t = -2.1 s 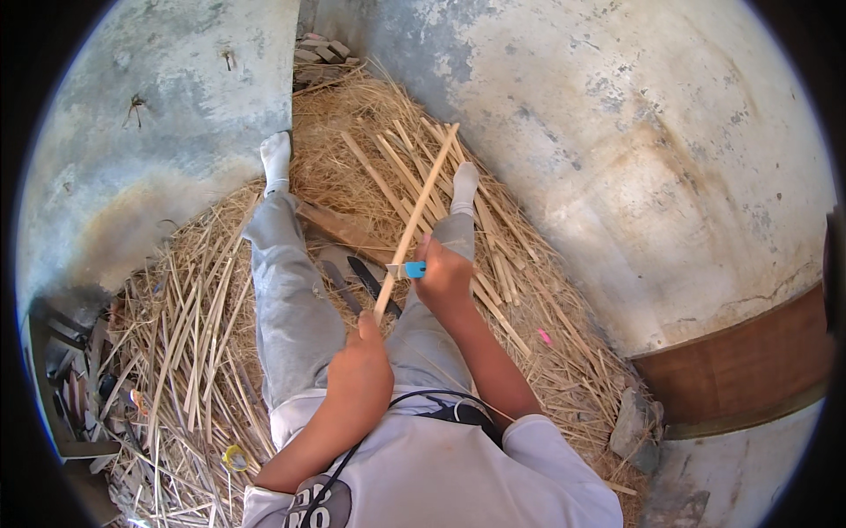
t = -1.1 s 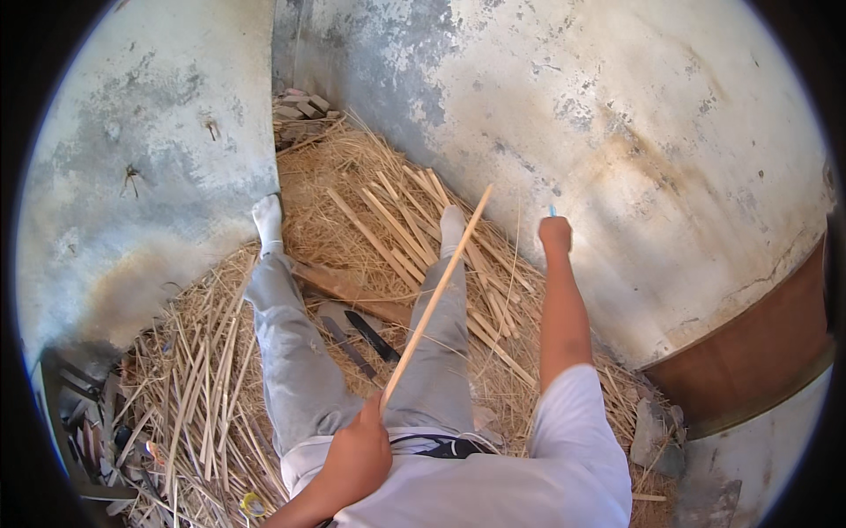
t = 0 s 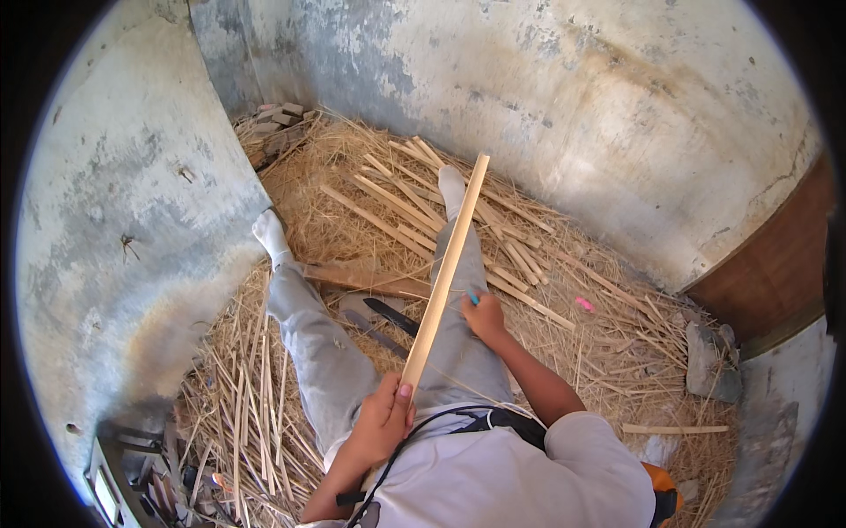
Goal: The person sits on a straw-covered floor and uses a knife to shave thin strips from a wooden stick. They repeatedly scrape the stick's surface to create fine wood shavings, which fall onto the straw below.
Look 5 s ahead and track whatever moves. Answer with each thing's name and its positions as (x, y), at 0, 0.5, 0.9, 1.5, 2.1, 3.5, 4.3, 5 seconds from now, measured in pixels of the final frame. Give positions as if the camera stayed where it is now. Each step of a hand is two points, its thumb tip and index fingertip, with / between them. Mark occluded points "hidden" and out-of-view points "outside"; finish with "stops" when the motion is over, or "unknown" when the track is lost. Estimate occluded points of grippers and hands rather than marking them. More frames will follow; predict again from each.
long bamboo strip: (443, 284) (457, 283) (473, 287) (461, 286) (466, 290) (481, 301) (444, 284) (401, 287)
blue utility knife: (475, 300) (489, 255) (570, 173) (487, 255) (515, 249) (533, 217) (461, 339) (414, 337)
left hand: (410, 387)/(412, 397) (433, 395)/(414, 392) (440, 406)/(417, 400) (444, 398)/(421, 395) (440, 400)/(418, 401) (448, 406)/(424, 403) (426, 387)/(406, 388) (402, 368)/(383, 378)
right hand: (466, 294)/(471, 301) (494, 233)/(499, 252) (565, 181)/(566, 188) (504, 235)/(508, 245) (514, 243)/(515, 243) (542, 226)/(540, 214) (463, 322)/(477, 325) (413, 310)/(429, 322)

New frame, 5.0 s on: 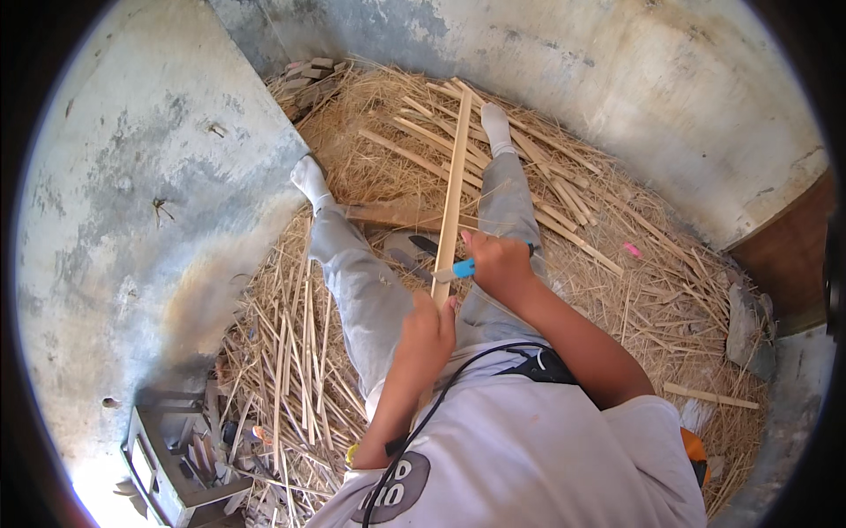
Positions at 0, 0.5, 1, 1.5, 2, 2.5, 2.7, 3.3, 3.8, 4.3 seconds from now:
long bamboo strip: (451, 214) (422, 212) (454, 203) (454, 213) (423, 200) (475, 218) (488, 236) (494, 221) (501, 221) (503, 218)
blue utility knife: (464, 268) (440, 209) (502, 125) (476, 205) (443, 172) (568, 134) (521, 246) (527, 237) (563, 181) (574, 136)
left hand: (451, 300)/(432, 311) (431, 299)/(412, 310) (450, 311)/(428, 320) (453, 313)/(432, 321) (435, 310)/(415, 318) (457, 330)/(439, 335) (466, 336)/(449, 340) (478, 347)/(447, 343) stops
right hand: (463, 239)/(480, 253) (447, 186)/(454, 199) (496, 127)/(500, 132) (477, 177)/(491, 197) (465, 142)/(469, 155) (561, 141)/(567, 152) (518, 237)/(527, 242) (518, 236)/(525, 247) (524, 174)/(528, 189) (538, 119)/(544, 141)

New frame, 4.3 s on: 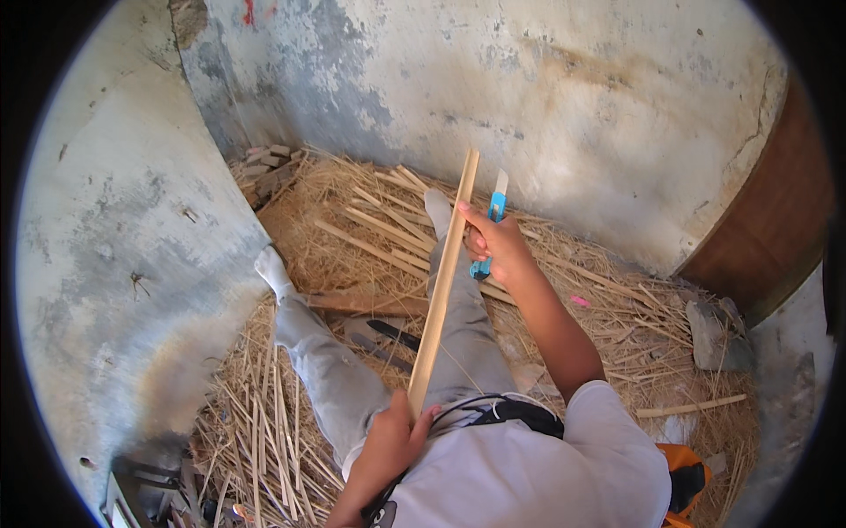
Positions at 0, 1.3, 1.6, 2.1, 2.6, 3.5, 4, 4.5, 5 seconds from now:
long bamboo strip: (440, 296) (430, 300) (430, 300) (417, 281) (421, 256) (431, 255) (413, 216) (305, 195) (264, 247)
blue utility knife: (494, 215) (471, 236) (512, 184) (459, 231) (449, 267) (470, 215) (456, 213) (354, 243) (352, 290)
left hand: (437, 410)/(406, 410) (433, 408)/(403, 407) (429, 409)/(402, 409) (416, 370)/(402, 374) (393, 388)/(406, 413) (405, 386)/(410, 404) (373, 355)/(371, 366) (187, 208)/(106, 170) (212, 114)/(219, 136)
right hand: (463, 206)/(470, 224) (443, 229)/(455, 250) (493, 176)/(487, 190) (423, 232)/(437, 246) (438, 251)/(453, 264) (450, 217)/(454, 215) (412, 208)/(399, 218) (324, 255)/(342, 263) (334, 300)/(334, 296)

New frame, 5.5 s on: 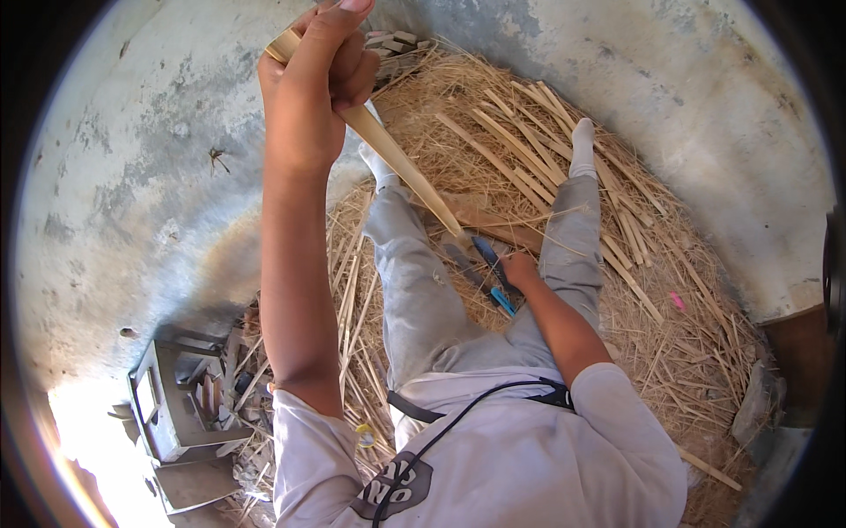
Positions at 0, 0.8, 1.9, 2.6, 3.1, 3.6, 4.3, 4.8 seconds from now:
long bamboo strip: (381, 143) (404, 114) (432, 141) (429, 149) (433, 147) (428, 151) (423, 147) (436, 156)
large black knife: (496, 264) (493, 216) (462, 203) (497, 217) (506, 241) (494, 243) (487, 245) (500, 244)
left hand: (355, 1)/(315, 60) outside/(354, 15) outside/(403, 8) outside/(387, 25) outside/(383, 27) outside/(374, 28) outside/(366, 29) outside/(385, 26)
right hand: (497, 270)/(511, 271) (492, 235)/(496, 245) (475, 189)/(483, 202) (472, 189)/(484, 203) (468, 204)/(478, 215) (462, 213)/(477, 223) (467, 210)/(480, 229) (476, 210)/(488, 222)

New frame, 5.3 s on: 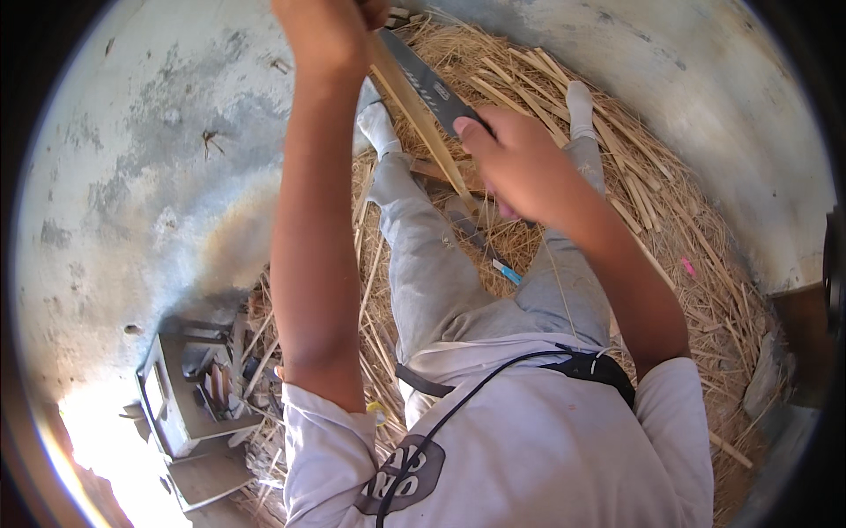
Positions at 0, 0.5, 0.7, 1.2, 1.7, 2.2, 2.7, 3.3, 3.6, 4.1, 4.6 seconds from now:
long bamboo strip: (411, 106) (364, 138) (368, 157) (388, 133) (418, 116) (425, 109) (441, 93) (420, 76) (415, 74) (402, 80) (404, 96)
large black knife: (443, 102) (381, 135) (361, 145) (410, 147) (405, 111) (457, 160) (480, 195) (444, 119) (468, 189) (433, 106) (471, 188)
left hand: outside (191, 59)/(206, 61) (181, 82)/(207, 68) (231, 22)/(249, 30) outside outside outside outside outside outside outside
right hand: (465, 127)/(479, 153) (391, 205)/(394, 190) (382, 218)/(389, 179) (418, 196)/(428, 204) (429, 175)/(446, 184) (467, 177)/(476, 207) (470, 193)/(482, 208) (452, 159)/(461, 180) (464, 190)/(474, 202) (428, 120)/(445, 146) (471, 196)/(481, 217)

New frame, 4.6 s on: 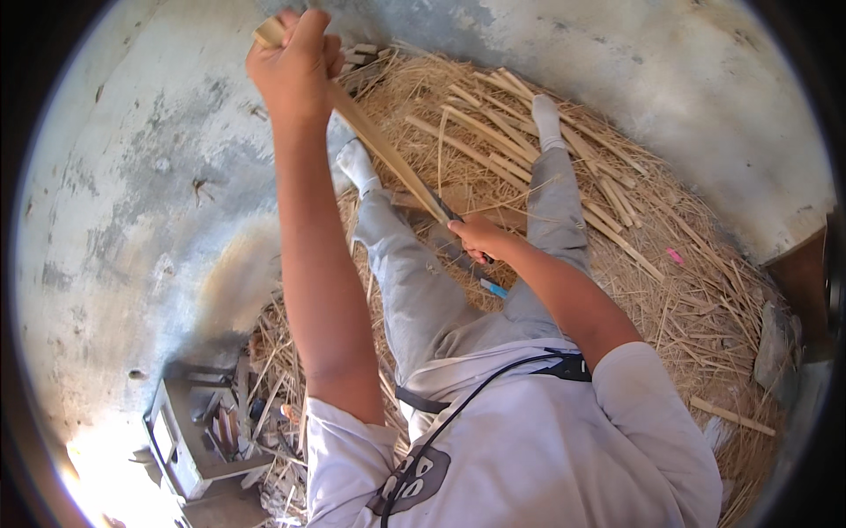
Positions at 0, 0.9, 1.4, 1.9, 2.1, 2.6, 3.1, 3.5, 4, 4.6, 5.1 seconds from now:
long bamboo strip: (370, 136) (387, 143) (419, 158) (347, 138) (356, 128) (357, 132) (351, 131) (345, 133) (355, 123) (333, 160) (330, 169)
large black knife: (449, 214) (452, 235) (453, 153) (455, 226) (463, 224) (469, 250) (464, 241) (459, 242) (453, 245) (439, 235) (447, 243)
left hand: (324, 12)/(291, 44) (350, 15)/(329, 41) outside/(428, 16) (299, 24)/(287, 45) (311, 10)/(303, 27) (319, 7)/(310, 28) (308, 24)/(291, 41) (294, 28)/(274, 56) (310, 21)/(275, 54) (226, 76)/(212, 116) (218, 90)/(205, 122)
right hand: (450, 222)/(462, 240) (454, 245)/(464, 259) (443, 169)/(449, 191) (459, 250)/(469, 260) (463, 234)/(476, 243) (468, 255)/(477, 259) (467, 258)/(478, 265) (453, 248)/(465, 257) (447, 255)/(453, 260) (436, 260)/(442, 264) (437, 259)/(445, 272)

